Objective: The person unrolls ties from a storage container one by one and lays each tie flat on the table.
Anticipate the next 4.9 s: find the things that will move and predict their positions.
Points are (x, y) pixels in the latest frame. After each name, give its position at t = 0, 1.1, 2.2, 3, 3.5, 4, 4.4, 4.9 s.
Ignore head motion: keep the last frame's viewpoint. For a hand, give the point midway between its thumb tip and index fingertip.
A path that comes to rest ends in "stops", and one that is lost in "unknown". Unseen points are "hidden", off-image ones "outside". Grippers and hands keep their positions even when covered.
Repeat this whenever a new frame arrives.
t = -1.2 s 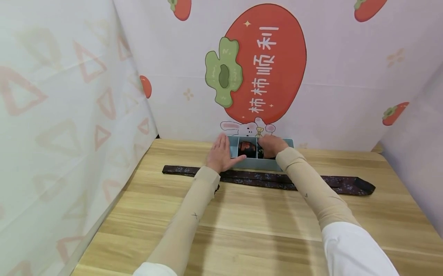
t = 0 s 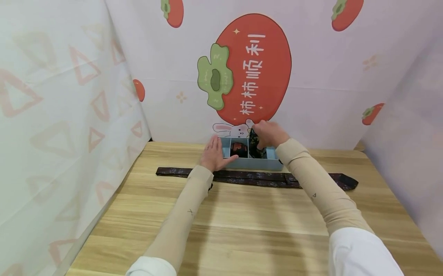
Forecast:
navy tie with blue and yellow floral pattern: (257, 143) (261, 169) (250, 200) (258, 201) (259, 203) (259, 202) (260, 201) (265, 200)
left hand: (228, 147) (228, 147) (228, 147) (234, 169) (250, 201) (250, 205) (250, 205) (245, 204)
right hand: (257, 141) (270, 171) (258, 200) (271, 194) (256, 191) (259, 196) (271, 196) (284, 194)

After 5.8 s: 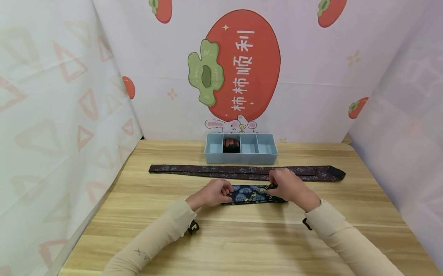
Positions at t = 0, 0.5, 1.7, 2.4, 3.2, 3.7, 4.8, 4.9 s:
left hand: (233, 198) (231, 197) (227, 197) (221, 197) (215, 197) (213, 197) (203, 196) (202, 196)
right hand: (271, 190) (283, 190) (287, 192) (285, 191) (285, 194) (296, 193) stops

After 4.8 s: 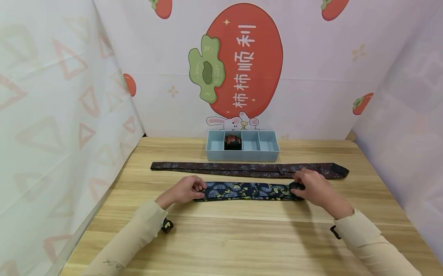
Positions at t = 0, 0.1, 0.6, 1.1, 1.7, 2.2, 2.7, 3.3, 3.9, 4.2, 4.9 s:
left hand: (204, 194) (203, 194) (201, 193) (200, 191) (200, 191) (200, 191) (199, 190) (195, 192) (194, 192) (192, 192) (187, 192)
right hand: (294, 190) (297, 190) (291, 187) (290, 190) (309, 189) (300, 187) (308, 189) (312, 188) (304, 188) (313, 188) (314, 189)

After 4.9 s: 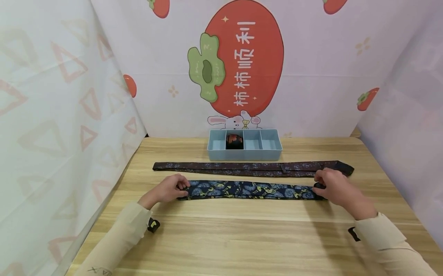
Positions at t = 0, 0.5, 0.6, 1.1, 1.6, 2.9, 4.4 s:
left hand: (188, 192) (182, 192) (182, 192) (182, 192) (176, 194) (172, 194) (159, 193)
right hand: (317, 189) (324, 190) (326, 189) (318, 189) (331, 190) (338, 190) (335, 188)

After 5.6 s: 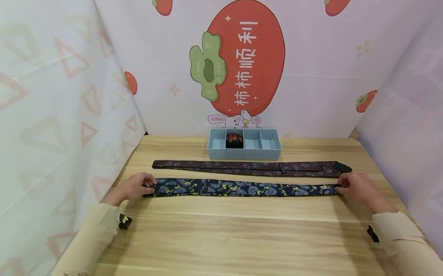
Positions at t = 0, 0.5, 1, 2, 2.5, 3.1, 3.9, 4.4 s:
left hand: (154, 189) (159, 186) (163, 172) (216, 136) (224, 139) unknown
right hand: (342, 190) (346, 188) (335, 165) (253, 140) (236, 139) (234, 143) stops

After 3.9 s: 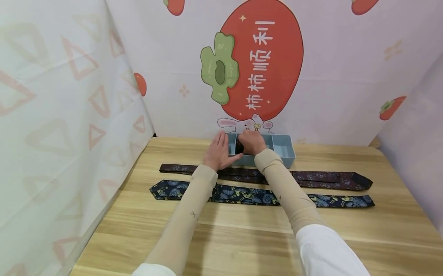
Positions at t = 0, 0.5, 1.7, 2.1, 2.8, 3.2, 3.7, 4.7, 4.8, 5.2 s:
black tie with orange pattern: (240, 146) (240, 146) (250, 127) (259, 128) (268, 172) (264, 204) (264, 215) (264, 223) (265, 223) (268, 223)
right hand: (242, 147) (242, 148) (252, 129) (261, 129) (272, 178) (271, 208) (270, 222) (271, 227) (273, 226) (281, 226)

